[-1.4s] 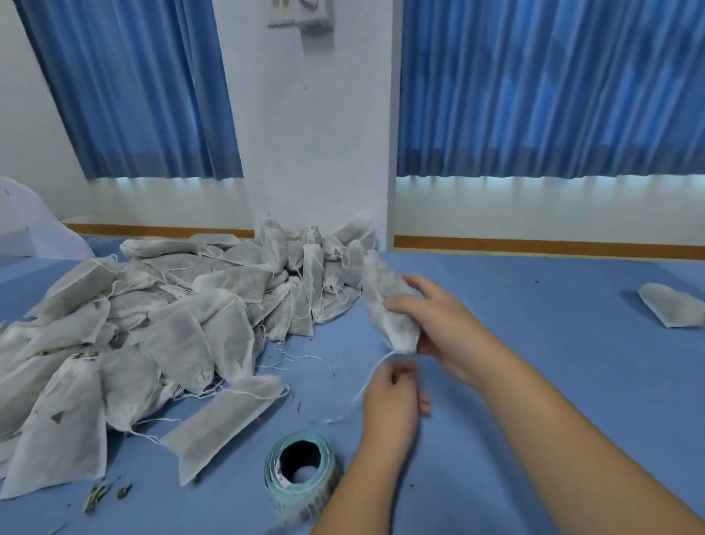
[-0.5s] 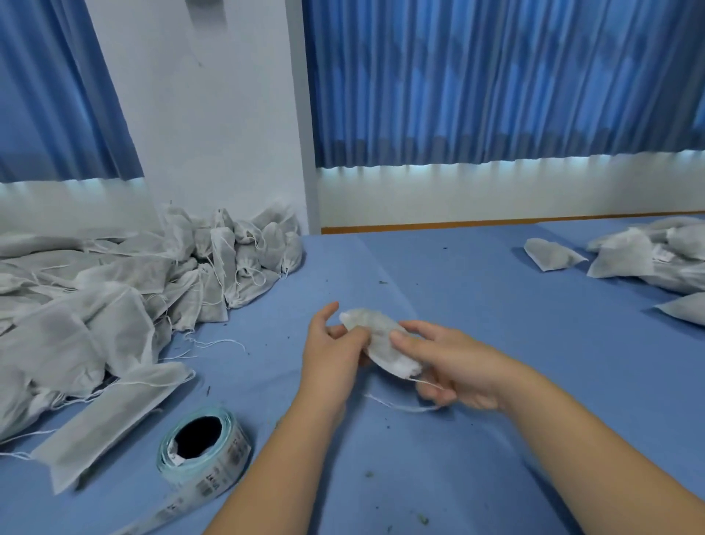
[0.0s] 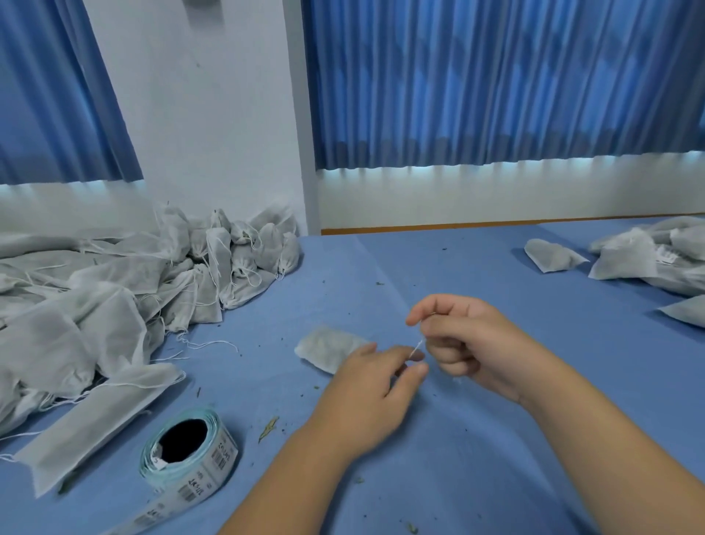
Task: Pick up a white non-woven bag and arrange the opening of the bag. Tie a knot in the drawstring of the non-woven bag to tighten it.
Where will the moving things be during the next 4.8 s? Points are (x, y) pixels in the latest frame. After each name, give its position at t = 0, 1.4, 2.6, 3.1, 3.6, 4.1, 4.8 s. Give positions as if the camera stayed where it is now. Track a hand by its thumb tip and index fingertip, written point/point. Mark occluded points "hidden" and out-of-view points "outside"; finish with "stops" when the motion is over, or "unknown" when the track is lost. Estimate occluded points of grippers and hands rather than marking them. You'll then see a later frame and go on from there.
white non-woven drawstring bag: (335, 351) (362, 417) (376, 418) (378, 412) (372, 400) (371, 396) (385, 410)
left hand: (423, 363)/(426, 363) (416, 322)/(426, 343) (409, 327)/(413, 347) (401, 317)/(406, 334) (390, 303)/(393, 322) (392, 301)/(400, 311) (393, 307)/(398, 328)
right hand: (418, 331)/(413, 328) (409, 299)/(415, 311) (408, 332)/(405, 338) (400, 325)/(408, 322) (396, 311)/(393, 320) (395, 314)/(399, 326) (400, 310)/(400, 320)

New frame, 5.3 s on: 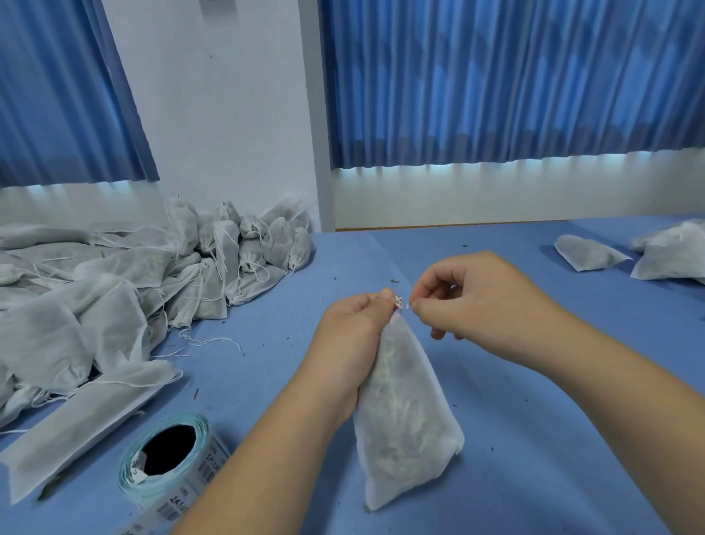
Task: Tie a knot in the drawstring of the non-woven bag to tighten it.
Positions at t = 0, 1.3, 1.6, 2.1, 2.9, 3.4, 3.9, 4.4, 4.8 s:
white non-woven drawstring bag: (403, 414) (394, 402) (397, 404) (370, 389) (375, 398) (363, 407) (367, 406) (402, 396) (393, 352)
left hand: (397, 291)/(407, 320) (386, 280)/(399, 299) (398, 286)/(407, 302) (370, 281)/(374, 297) (382, 283)/(397, 292) (395, 305)/(400, 318) (391, 299)/(395, 320) (433, 360)/(421, 376) (387, 303)/(414, 321)
right hand: (416, 304)/(414, 312) (427, 300)/(445, 308) (428, 275)/(445, 280) (452, 285)/(464, 287) (404, 322)/(392, 329) (423, 312)/(415, 312) (428, 299)/(437, 304) (455, 256)/(463, 263) (398, 335)/(398, 341)

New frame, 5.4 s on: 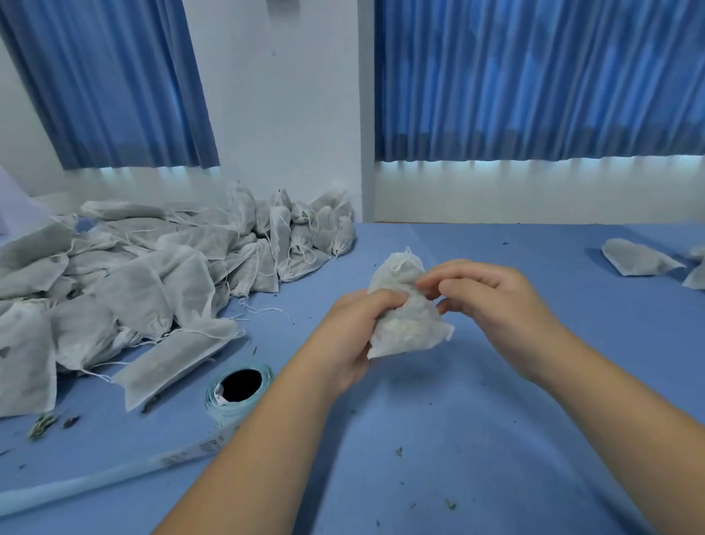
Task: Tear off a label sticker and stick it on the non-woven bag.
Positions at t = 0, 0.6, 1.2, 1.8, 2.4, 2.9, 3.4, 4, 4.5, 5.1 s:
white non-woven drawstring bag: (405, 311) (377, 337) (382, 352) (367, 352) (384, 364) (384, 366) (368, 367) (289, 342) (239, 310) (231, 359)
blue roll of label stickers: (239, 395) (239, 395) (239, 395) (239, 395) (239, 395) (239, 395) (239, 395) (256, 381) (270, 371) (300, 333)
left hand: (401, 300)/(419, 299) (374, 329)/(383, 327) (379, 329)/(381, 342) (364, 322)/(382, 332) (384, 330)/(396, 348) (379, 323)/(392, 336) (375, 319)/(376, 346) (282, 308)/(283, 335) (228, 287)/(242, 299) (227, 336)/(232, 358)
right hand: (438, 287)/(418, 288) (396, 293)/(416, 299) (393, 339)/(396, 351) (386, 344)/(358, 329) (384, 320)/(386, 339) (388, 336)/(389, 347) (398, 359)/(398, 369) (305, 419)/(291, 418) (268, 381)/(258, 359) (254, 395)/(268, 389)

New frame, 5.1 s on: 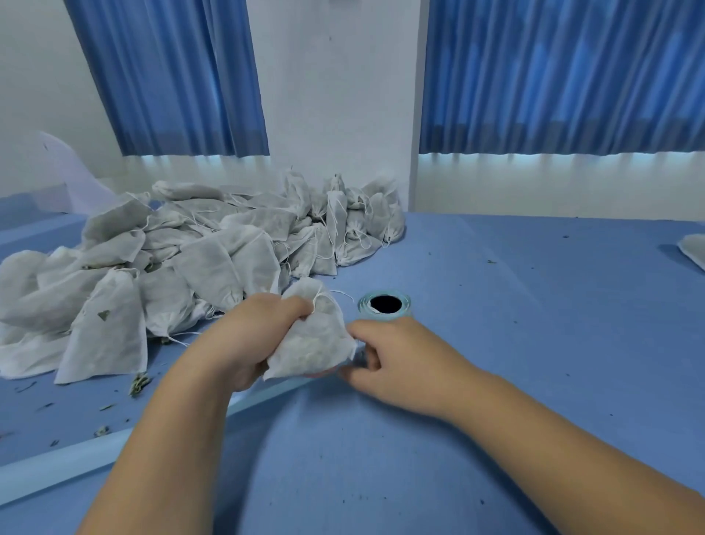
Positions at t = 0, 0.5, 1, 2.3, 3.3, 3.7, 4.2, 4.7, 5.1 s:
white non-woven drawstring bag: (312, 334) (323, 354) (322, 357) (319, 362) (304, 338) (310, 333) (345, 332) (331, 331) (318, 344)
white barcode label sticker: hidden hidden hidden hidden hidden (384, 345) (382, 346) (379, 348) (393, 306)
left hand: (310, 311)/(311, 333) (323, 325)/(330, 339) (327, 327)/(330, 342) (323, 330)/(317, 345) (321, 300)/(321, 314) (327, 289)/(326, 314) (351, 293)/(365, 315) (329, 300)/(330, 315) (324, 306)/(313, 327)
right hand: (341, 369)/(355, 364) (353, 355)/(355, 357) (357, 359)/(360, 368) (379, 369)/(365, 343) (383, 366)/(365, 346) (389, 357)/(382, 343) (368, 358)/(378, 361) (385, 355)/(373, 357) (402, 323)/(383, 301)

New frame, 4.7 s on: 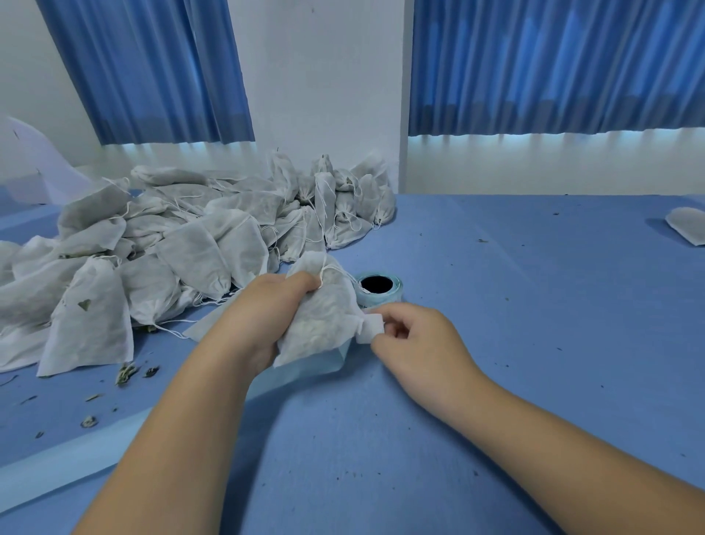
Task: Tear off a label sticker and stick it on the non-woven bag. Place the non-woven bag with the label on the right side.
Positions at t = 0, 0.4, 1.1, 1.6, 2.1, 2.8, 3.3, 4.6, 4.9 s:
white non-woven drawstring bag: (321, 312) (307, 327) (497, 334) (532, 377) (544, 384) (549, 374) (648, 307) hidden hidden
white non-woven drawstring bag: (211, 322) (211, 322) (211, 322) (211, 322) (211, 322) (211, 322) (211, 322) (211, 322) (272, 292)
white barcode label sticker: (370, 328) (382, 284) (534, 217) (567, 304) (552, 338) (570, 341) (660, 262) hidden hidden
left hand: (318, 281)/(319, 296) (313, 287)/(303, 309) (493, 294)/(500, 302) (527, 355)/(519, 362) (527, 354)/(545, 360) (543, 316)/(523, 335) (583, 262)/(607, 279) (348, 240)/(362, 241) (276, 305)/(250, 295)
right hand: (376, 334)/(364, 337) (393, 301)/(372, 279) (507, 255)/(495, 231) (557, 320)/(537, 319) (560, 349)/(522, 342) (525, 342)/(531, 343) (636, 267)/(595, 302) (429, 274)/(429, 277) (431, 285)/(426, 288)

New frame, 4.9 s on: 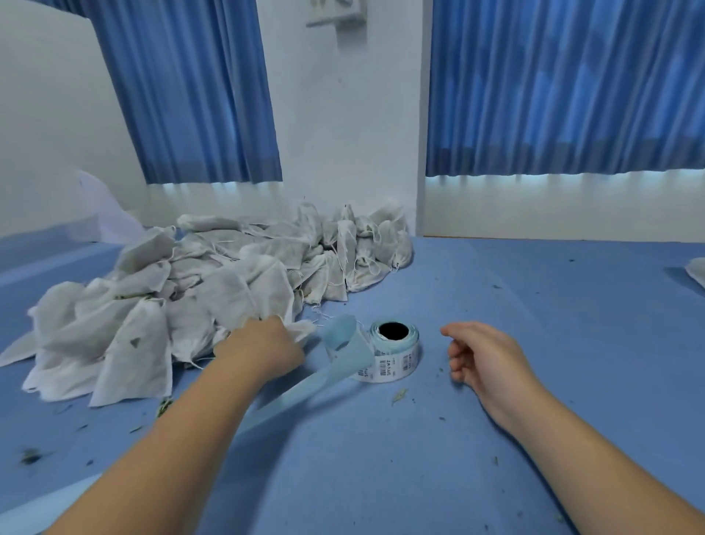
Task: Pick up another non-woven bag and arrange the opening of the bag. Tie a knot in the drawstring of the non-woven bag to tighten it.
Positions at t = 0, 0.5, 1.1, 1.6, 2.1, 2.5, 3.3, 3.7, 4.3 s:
white non-woven drawstring bag: (295, 332) (318, 258) (507, 332) (497, 383) (461, 384) (454, 414) (449, 444) (473, 443) (467, 433)
left hand: (300, 348)/(276, 337) (316, 258)/(316, 260) (501, 322)/(509, 328) (528, 324)/(531, 345) (511, 323)/(515, 337) (503, 377)/(495, 375) (522, 360)/(532, 377) (564, 355)/(557, 387) (526, 332)/(549, 357)
right hand: (444, 334)/(439, 337) (446, 315)/(434, 310) (528, 326)/(504, 339) (490, 367)/(517, 376) (570, 345)/(567, 351) (513, 373)/(499, 320) (536, 357)/(544, 377) (569, 352)/(570, 367) (534, 354)/(540, 374)

